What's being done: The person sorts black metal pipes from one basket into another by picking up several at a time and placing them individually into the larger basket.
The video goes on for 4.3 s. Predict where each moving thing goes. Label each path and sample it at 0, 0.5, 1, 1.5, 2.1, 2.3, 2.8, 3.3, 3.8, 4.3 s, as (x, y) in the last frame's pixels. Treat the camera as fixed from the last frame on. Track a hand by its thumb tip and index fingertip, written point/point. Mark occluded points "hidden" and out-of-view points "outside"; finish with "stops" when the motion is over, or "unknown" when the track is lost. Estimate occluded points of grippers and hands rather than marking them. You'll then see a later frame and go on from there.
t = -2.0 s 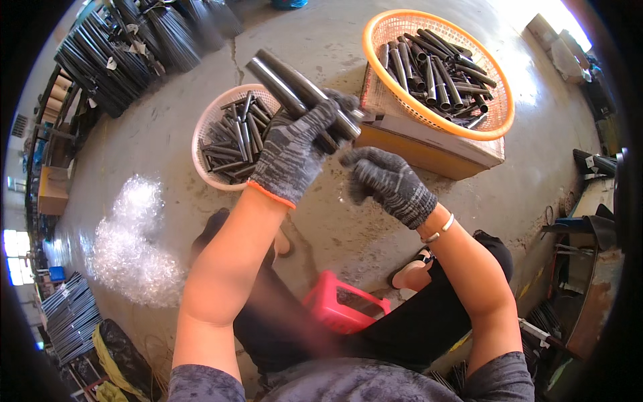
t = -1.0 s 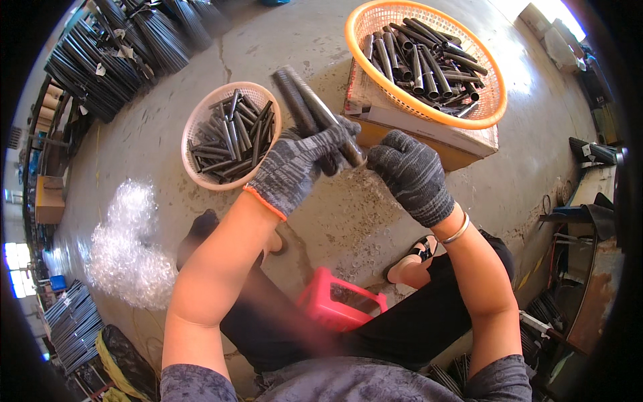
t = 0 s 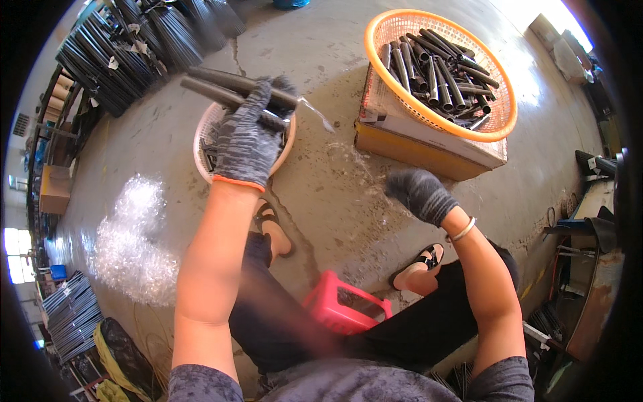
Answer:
pair of black pipes: (241, 96) (320, 111) (273, 98) (294, 97) (339, 109) (353, 116) (355, 122) (326, 114) stops
left hand: (263, 86)/(272, 81) (350, 125)/(355, 114) (296, 97)/(302, 90) (323, 103)/(324, 93) (364, 117)/(371, 107) (374, 121)/(384, 113) (369, 116)/(379, 116) (342, 121)/(343, 106) (347, 119)/(353, 106) (343, 115)/(352, 104)
right hand: (390, 192)/(389, 189) (364, 169)/(358, 142) (422, 240)/(424, 234) (374, 166)/(365, 174) (384, 168)/(379, 159) (382, 169)/(381, 166) (389, 175)/(393, 172) (457, 176)/(465, 166) (491, 155)/(496, 138) (496, 157)/(493, 147)

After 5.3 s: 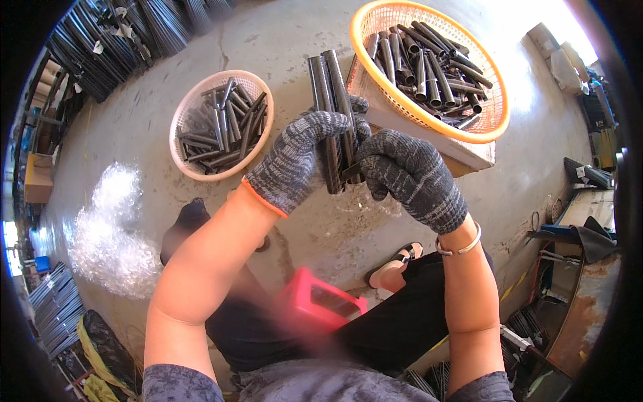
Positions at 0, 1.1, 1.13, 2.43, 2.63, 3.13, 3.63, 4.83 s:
pair of black pipes: (336, 121) (316, 105) (316, 108) (336, 132) (333, 130) (333, 133) (313, 109) (314, 107)
small blade: (351, 172) (335, 238) (341, 230) (342, 186) (343, 186) hidden hidden (344, 158)
left hand: (339, 116)/(364, 106) (325, 91)/(345, 91) (324, 93)/(345, 92) (350, 127)/(365, 121) (346, 126)/(360, 120) (348, 129)/(359, 123) (325, 98)/(337, 96) (339, 105)/(333, 82)
right hand: (369, 165)/(365, 163) (350, 237)/(354, 226) (356, 227)/(360, 219) (361, 185)/(354, 173) (356, 185)/(351, 172) (350, 193)/(345, 182) (349, 213)/(345, 202) (348, 171)/(354, 168)

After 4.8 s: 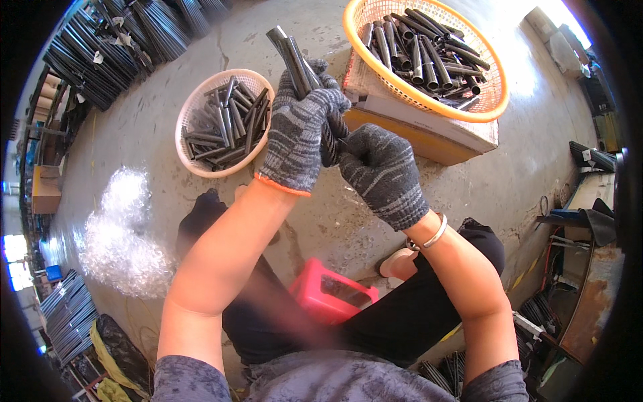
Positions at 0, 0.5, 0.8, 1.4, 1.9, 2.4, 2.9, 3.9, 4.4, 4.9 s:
pair of black pipes: (309, 94) (267, 87) (286, 94) (311, 104) (300, 95) (303, 96) (299, 94) (299, 100) (289, 97) (303, 95)
small blade: (343, 143) (351, 155) (345, 153) (337, 171) (343, 154) (344, 143) (351, 140) (354, 152) (343, 183) (345, 148)
left hand: (333, 90)/(327, 70) (284, 80)/(287, 57) (299, 88)/(307, 62) (321, 92)/(331, 80) (312, 90)/(322, 74) (327, 87)/(317, 74) (314, 87)/(313, 69) (321, 87)/(322, 86) (310, 82)/(310, 78) (324, 98)/(326, 65)
right hand: (348, 156)/(353, 152) (355, 156)/(363, 155) (362, 156)/(362, 149) (349, 175)/(344, 168) (358, 162)/(362, 153) (351, 158)/(353, 151) (357, 145)/(359, 139) (362, 161)/(367, 156) (359, 186)/(360, 181) (353, 167)/(353, 157)

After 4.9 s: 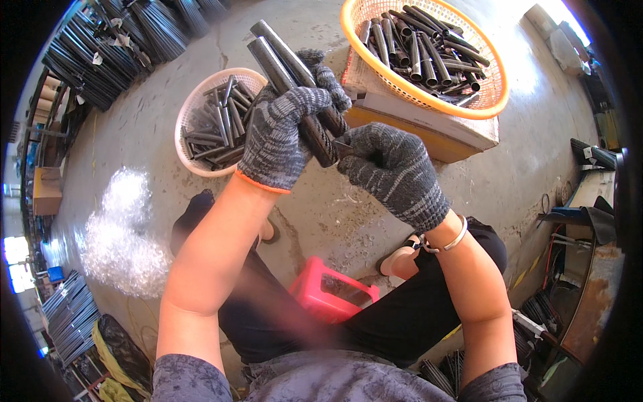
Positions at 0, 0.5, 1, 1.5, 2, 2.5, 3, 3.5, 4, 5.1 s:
pair of black pipes: (299, 92) (305, 95) (301, 103) (300, 103) (239, 89) (281, 100) (237, 81) (196, 97) (220, 189) (263, 169)
small blade: (343, 146) (337, 149) (366, 147) (372, 145) (401, 128) (344, 147) (361, 159) (374, 168) (383, 175) (374, 175)
left hand: (320, 95)/(322, 62) (329, 90)/(324, 58) (314, 85)/(315, 74) (322, 117)/(316, 68) (256, 92)/(251, 53) (301, 120)/(293, 60) (248, 77)/(235, 46) (201, 92)/(197, 75) (228, 171)/(226, 175) (260, 166)/(259, 162)
right hand: (351, 165)/(351, 155) (339, 163)/(343, 160) (373, 145)/(375, 140) (378, 141)/(387, 138) (399, 133)/(407, 134) (356, 151)/(362, 145) (386, 147)/(394, 146) (421, 170)/(424, 163) (394, 173)/(395, 171) (386, 174)/(388, 168)

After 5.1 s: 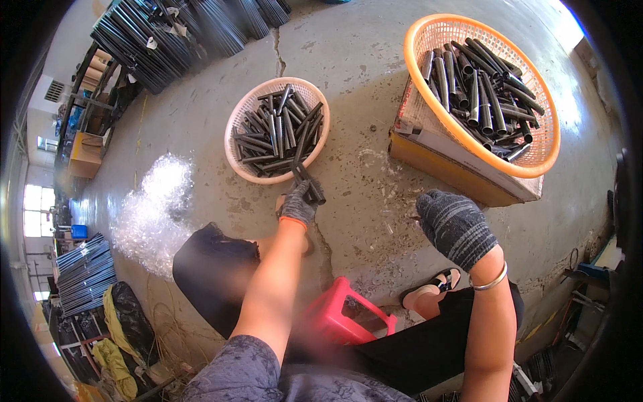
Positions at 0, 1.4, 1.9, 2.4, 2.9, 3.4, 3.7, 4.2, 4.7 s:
small blade: (416, 218) (453, 201) (523, 194) (516, 191) hidden hidden hidden hidden hidden
pair of black pipes: hidden hidden hidden hidden hidden (494, 100) (526, 116) (452, 235) (375, 281)
clear plastic film strip: hidden hidden hidden hidden hidden hidden hidden (465, 172) (428, 197)
left hand: (306, 181)/(305, 176) (356, 211)/(352, 202) (332, 214)/(344, 185) (332, 213)/(344, 184) (343, 217)/(356, 186) (351, 209)/(362, 183) (354, 211)/(365, 183) (340, 231)/(348, 210) (382, 295)/(395, 283)
right hand: (427, 219)/(430, 214) (460, 205)/(466, 198) (523, 194)/(522, 201) (512, 187)/(510, 191) (514, 167)/(517, 145) (488, 126)/(504, 100) (521, 132)/(522, 130) (444, 268)/(440, 247) (361, 314)/(360, 294)

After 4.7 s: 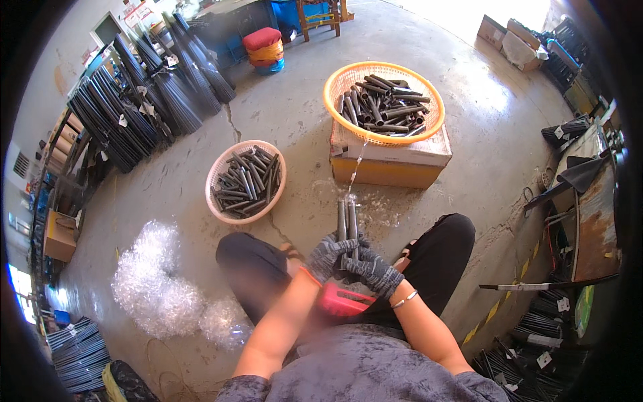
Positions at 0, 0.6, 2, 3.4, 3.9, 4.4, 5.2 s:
pair of black pipes: (347, 237) (334, 251) (317, 263) (308, 247) (310, 262) (320, 258) (309, 252)
clear plastic film strip: (356, 171) (357, 179) (358, 202) (336, 198) (376, 203) (330, 216) hidden
left hand: (354, 242)/(361, 236) (336, 284)/(339, 272) (324, 245)/(337, 220) (318, 243)/(322, 230) (308, 265)/(317, 253) (318, 264)/(325, 255) (314, 260)/(321, 250)
right hand: (346, 262)/(341, 255) (337, 223)/(324, 226) (363, 192)/(360, 194) (325, 213)/(328, 222) (415, 162)/(413, 171) (331, 260)/(313, 220) (361, 223)/(346, 185)

